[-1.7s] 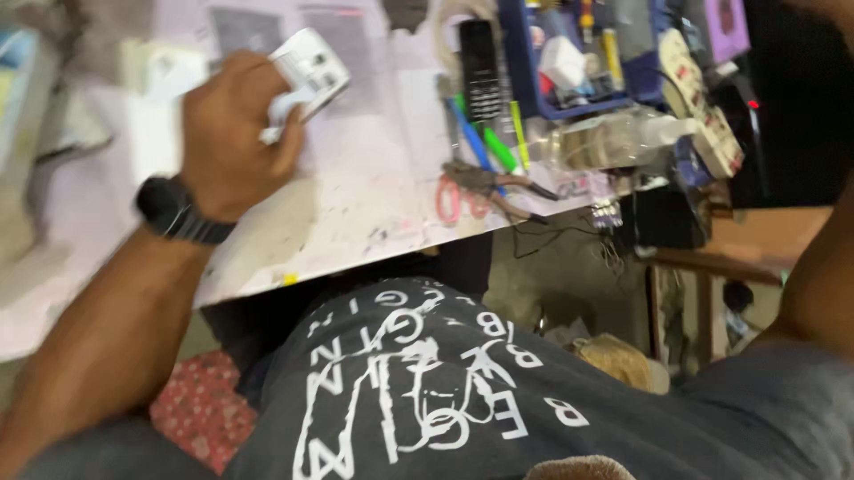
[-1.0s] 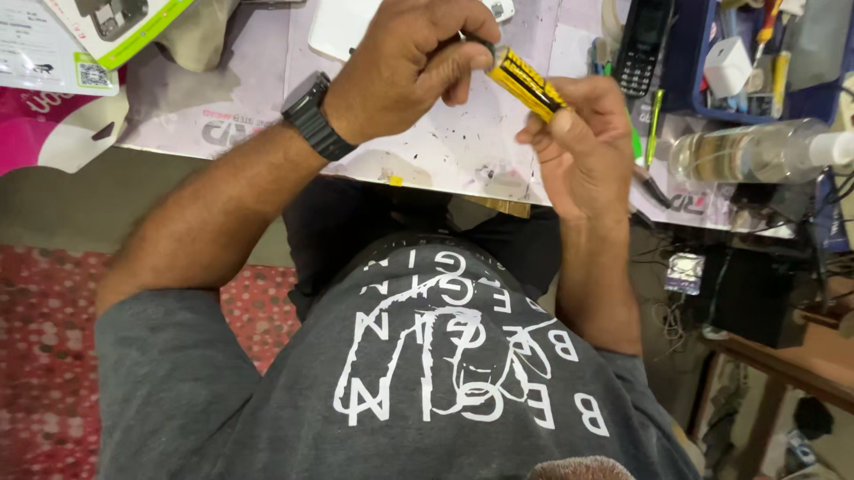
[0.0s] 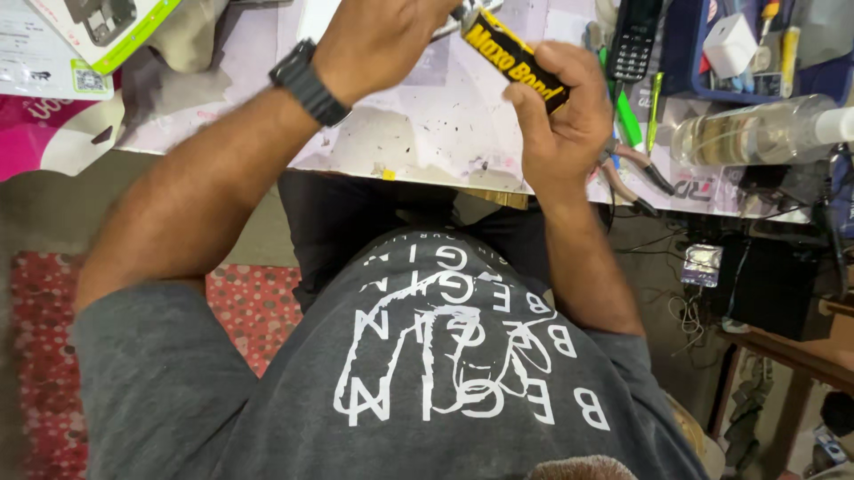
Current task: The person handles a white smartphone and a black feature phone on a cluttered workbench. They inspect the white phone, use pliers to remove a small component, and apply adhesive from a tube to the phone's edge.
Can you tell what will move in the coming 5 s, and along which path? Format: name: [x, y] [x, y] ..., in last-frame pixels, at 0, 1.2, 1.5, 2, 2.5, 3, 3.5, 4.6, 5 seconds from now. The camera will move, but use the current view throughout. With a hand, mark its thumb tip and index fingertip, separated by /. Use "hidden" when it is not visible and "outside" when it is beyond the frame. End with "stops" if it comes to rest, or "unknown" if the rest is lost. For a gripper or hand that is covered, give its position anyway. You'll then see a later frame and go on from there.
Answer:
white smartphone: [443, 19] [443, 19] [443, 19] [453, 4] outside outside outside outside outside
yellow and black adhesive tube: [514, 60] [529, 86] [557, 108] [587, 110] [603, 124] [601, 120] [605, 112] [607, 140] [614, 122]
left hand: [448, 9]/[437, 27] [391, 33]/[393, 34] [337, 77]/[342, 78] [397, 36]/[393, 7] unknown
right hand: [514, 83]/[542, 52] [538, 117]/[535, 83] [558, 139]/[549, 94] [586, 136]/[574, 97] [605, 148]/[596, 111] [605, 141]/[606, 99] [609, 128]/[608, 89] [618, 153]/[610, 118] [627, 140]/[615, 113]

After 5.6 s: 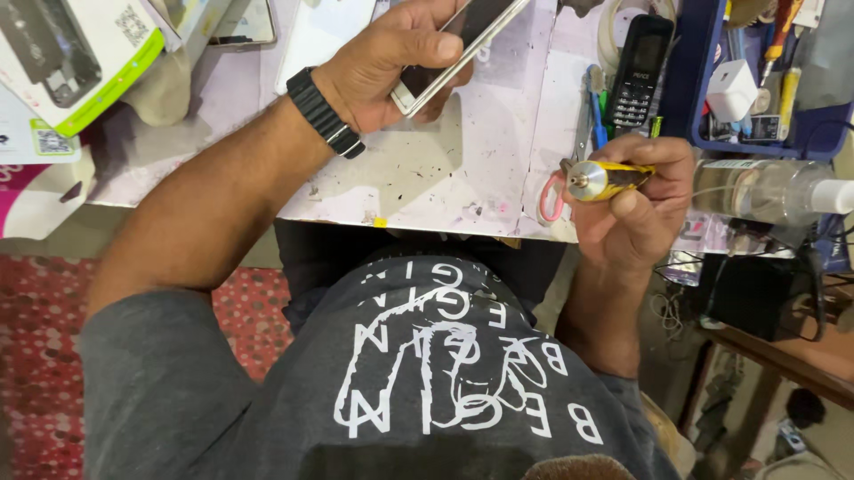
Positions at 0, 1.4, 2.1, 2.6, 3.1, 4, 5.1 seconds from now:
white smartphone: [460, 48] [485, 101] [483, 96] [478, 86] stops
yellow and black adhesive tube: [608, 179] [661, 148] [656, 132] [651, 127] [637, 117] [591, 129] [598, 116]
left hand: [450, 46]/[478, 37] [475, 141]/[500, 113] [476, 133]/[501, 87] [473, 116]/[497, 80] [470, 127]/[492, 87] [470, 111]/[495, 85] [471, 115]/[494, 83]
right hand: [629, 199]/[638, 161] [676, 162]/[702, 114] [665, 146]/[720, 112] [661, 139]/[716, 112] [637, 128]/[709, 112] [596, 137]/[659, 115] [598, 130]/[667, 117]

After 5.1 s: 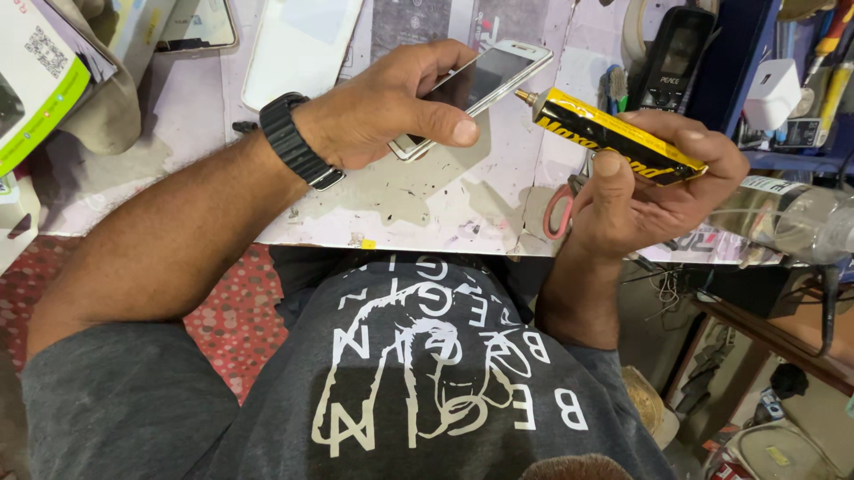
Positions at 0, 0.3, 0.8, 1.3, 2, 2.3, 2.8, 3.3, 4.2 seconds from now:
white smartphone: [474, 93] [472, 93] [475, 93] [476, 95] [473, 94] [470, 96] [465, 95] [457, 96] [455, 90]
yellow and black adhesive tube: [614, 135] [634, 132] [632, 130] [630, 134] [692, 119] [680, 96] [683, 87] [673, 92] [672, 112]
right hand: [612, 153]/[694, 143] [633, 151]/[714, 141] [630, 149]/[710, 142] [631, 154]/[709, 149] [698, 137]/[815, 98] [712, 117]/[783, 56] [722, 100]/[745, 46] [726, 102]/[731, 45] [726, 119]/[713, 84]

